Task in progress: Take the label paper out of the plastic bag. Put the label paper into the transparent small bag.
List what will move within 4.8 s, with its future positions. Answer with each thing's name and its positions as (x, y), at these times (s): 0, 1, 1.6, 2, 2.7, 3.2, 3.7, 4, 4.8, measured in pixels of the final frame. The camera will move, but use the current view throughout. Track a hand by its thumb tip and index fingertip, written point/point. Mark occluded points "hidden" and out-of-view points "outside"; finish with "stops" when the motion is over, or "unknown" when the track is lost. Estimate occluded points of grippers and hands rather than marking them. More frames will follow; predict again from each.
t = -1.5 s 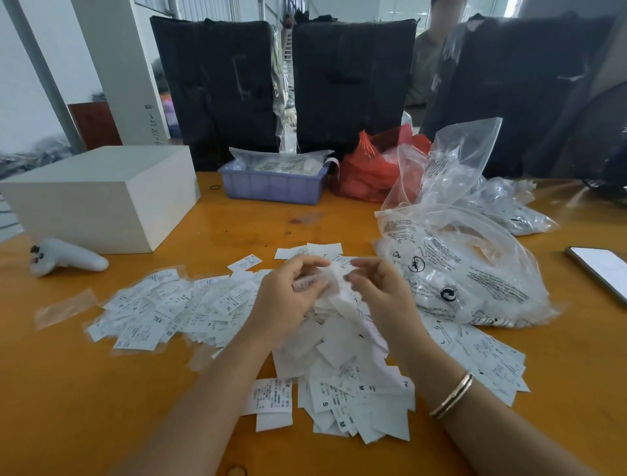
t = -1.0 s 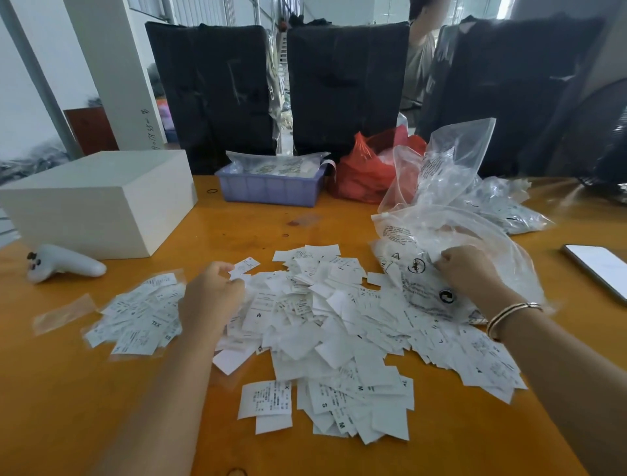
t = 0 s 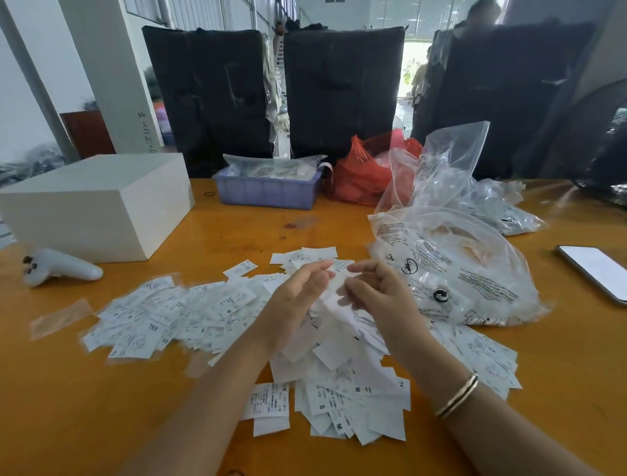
small transparent bag: (335, 283) (312, 297) (311, 291) (312, 292) (319, 292) (328, 293) stops
white printed label paper: hidden hidden hidden (337, 290) (352, 275) (342, 291) (372, 268) (357, 279) (357, 278)
left hand: (328, 270)/(339, 261) (311, 276)/(315, 265) (308, 272)/(309, 260) (309, 277)/(304, 259) (321, 280)/(312, 261) (330, 279)/(333, 282) (333, 283)/(336, 287) (331, 280)/(331, 281) (328, 276)/(331, 281)
right hand: (348, 280)/(349, 273) (332, 294)/(338, 310) (333, 296)/(335, 308) (346, 282)/(347, 286) (359, 278)/(346, 264) (345, 277)/(337, 279) (371, 270)/(391, 242) (358, 281)/(363, 254) (361, 276)/(371, 259)

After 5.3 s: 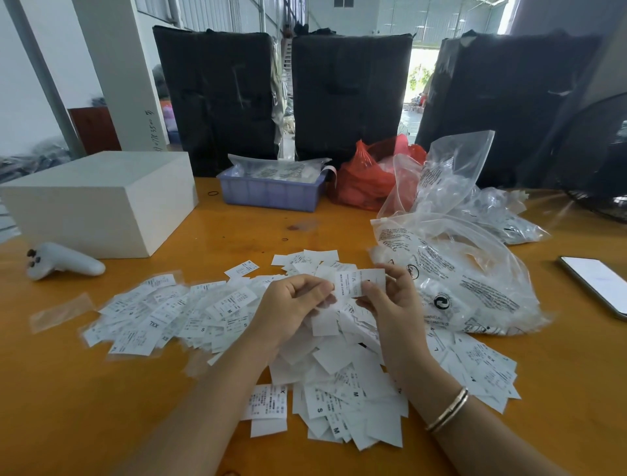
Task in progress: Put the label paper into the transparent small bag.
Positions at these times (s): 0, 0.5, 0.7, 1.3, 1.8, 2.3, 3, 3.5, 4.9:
white printed label paper: (360, 283) (371, 278) (370, 277) (372, 276) (364, 282) (367, 279) (356, 284) (361, 282) (370, 272)
left hand: (331, 283)/(334, 287) (336, 292)/(334, 285) (334, 291)/(331, 282) (330, 286)/(325, 275) (329, 283)/(328, 276) (329, 283)/(327, 275) (328, 283)/(327, 276) (328, 286)/(326, 277) (325, 275)/(332, 279)
right hand: (362, 281)/(372, 267) (373, 277)/(382, 266) (372, 278)/(383, 267) (376, 276)/(387, 266) (365, 281)/(372, 271) (372, 278)/(378, 269) (358, 285)/(364, 274) (365, 284)/(371, 270) (373, 278)/(383, 268)

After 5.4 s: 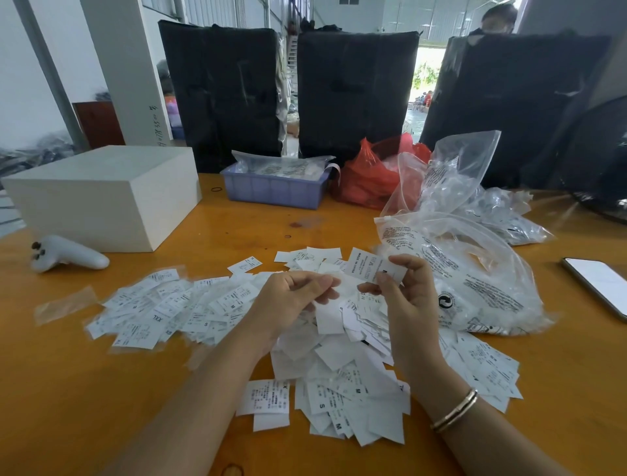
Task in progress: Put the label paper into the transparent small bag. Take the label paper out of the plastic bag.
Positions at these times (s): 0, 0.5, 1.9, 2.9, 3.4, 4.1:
small transparent bag: (331, 290) (328, 288) (321, 282) (322, 308) (249, 281) hidden
white printed label paper: (375, 268) (363, 281) (369, 272) (323, 311) (250, 281) hidden
left hand: (330, 275)/(339, 279) (328, 272)/(335, 276) (335, 283)/(333, 265) (333, 280)/(335, 277) (241, 252)/(241, 244) (295, 282)/(298, 279)
right hand: (379, 273)/(387, 263) (366, 283)/(372, 271) (373, 278)/(381, 267) (337, 288)/(333, 262) (412, 241)/(407, 227) (441, 262)/(439, 271)

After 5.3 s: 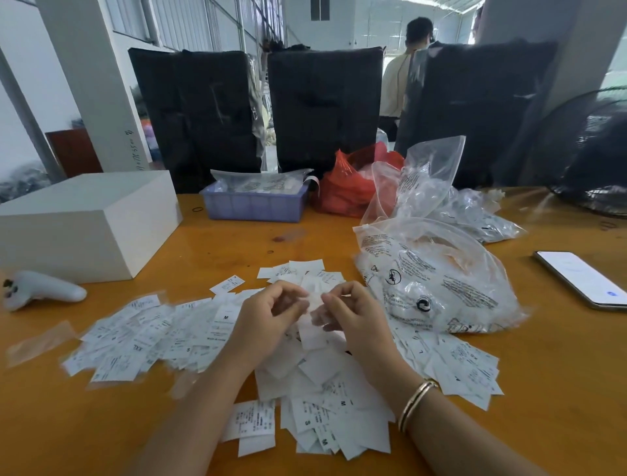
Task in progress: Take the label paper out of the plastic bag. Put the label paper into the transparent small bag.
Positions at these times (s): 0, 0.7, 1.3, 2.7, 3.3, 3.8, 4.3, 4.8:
small transparent bag: (312, 302) (289, 299) (291, 306) (303, 307) (304, 298) (305, 296) (303, 296) (308, 305)
white printed label paper: hidden hidden (320, 303) (334, 291) (336, 285) (337, 287) (333, 291) (331, 288)
left hand: (306, 302)/(307, 296) (286, 286)/(288, 284) (282, 280)/(292, 280) (307, 298)/(305, 294) (315, 302)/(309, 292) (316, 304)/(309, 287) (310, 295)/(302, 289) (316, 301)/(316, 302)
right hand: (323, 295)/(329, 302) (354, 289)/(338, 295) (320, 294)/(329, 318) (331, 294)/(330, 304) (323, 290)/(347, 306) (324, 288)/(335, 290) (320, 298)/(322, 296) (320, 293)/(319, 305)

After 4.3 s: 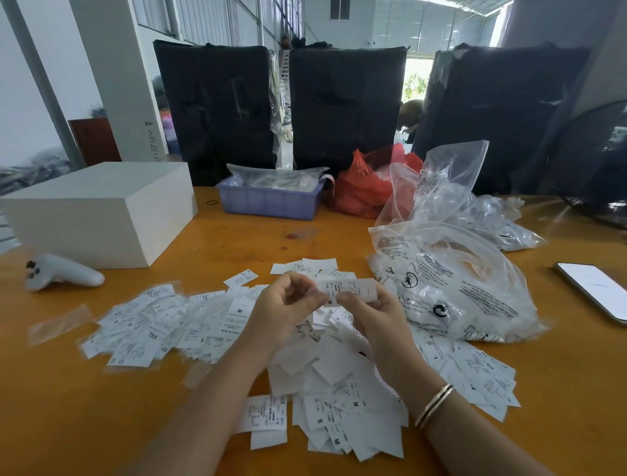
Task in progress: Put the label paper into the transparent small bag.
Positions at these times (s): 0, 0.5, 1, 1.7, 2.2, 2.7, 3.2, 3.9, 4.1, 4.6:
small transparent bag: (319, 293) (323, 303) (323, 303) (333, 300) (320, 306) (223, 316) hidden hidden hidden hidden
white printed label paper: (351, 291) (348, 288) (336, 284) (343, 293) (321, 305) (224, 318) hidden hidden hidden hidden
small transparent bag: hidden hidden hidden hidden hidden (356, 314) (338, 312) (309, 301) (301, 297) (314, 299)
left hand: (327, 294)/(318, 287) (333, 299)/(331, 301) (331, 299)/(330, 295) (328, 299)/(330, 296) (321, 291)/(324, 281) (213, 285)/(211, 264) (344, 294)/(342, 292) (305, 286)/(304, 282) (294, 283)/(294, 279) (309, 284)/(310, 278)
right hand: (336, 297)/(340, 295) (337, 292)/(335, 304) (345, 288)/(346, 293) (352, 298)/(357, 315) (326, 304)/(318, 294) (364, 314)/(354, 278) (343, 300)/(354, 265) (351, 291)/(340, 284) (332, 312)/(332, 306) (355, 288)/(350, 292)

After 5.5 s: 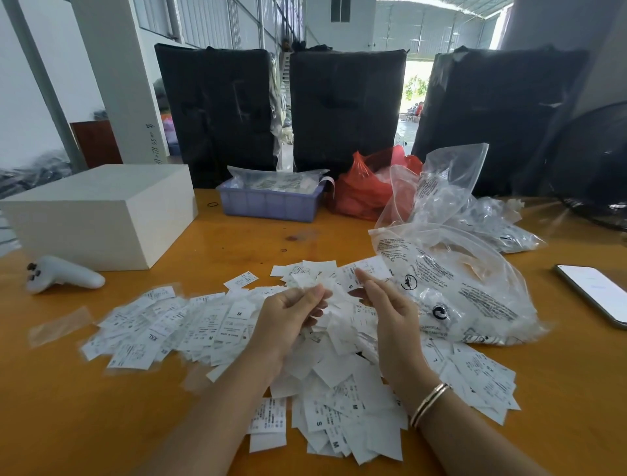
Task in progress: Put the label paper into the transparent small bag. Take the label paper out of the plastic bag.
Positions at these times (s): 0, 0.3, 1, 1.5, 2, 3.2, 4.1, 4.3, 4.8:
small transparent bag: (319, 295) (320, 296) (311, 288) (321, 297) (329, 293) (245, 300) hidden hidden hidden
white printed label paper: (362, 273) (359, 281) (355, 289) (345, 297) (340, 286) (247, 301) hidden hidden hidden
small transparent bag: hidden hidden hidden hidden hidden hidden (442, 250) (445, 244) (330, 310)
left hand: (321, 283)/(333, 291) (325, 284)/(334, 294) (323, 289)/(327, 286) (322, 286)/(328, 288) (334, 296)/(329, 285) (248, 295)/(246, 280) (286, 294)/(288, 287) (300, 295)/(305, 288) (350, 307)/(342, 296)
right hand: (364, 284)/(353, 269) (351, 290)/(372, 262) (345, 295)/(348, 305) (338, 302)/(337, 305) (356, 288)/(361, 272) (442, 263)/(427, 251) (449, 252)/(443, 254) (453, 238)/(448, 241) (329, 302)/(332, 311)

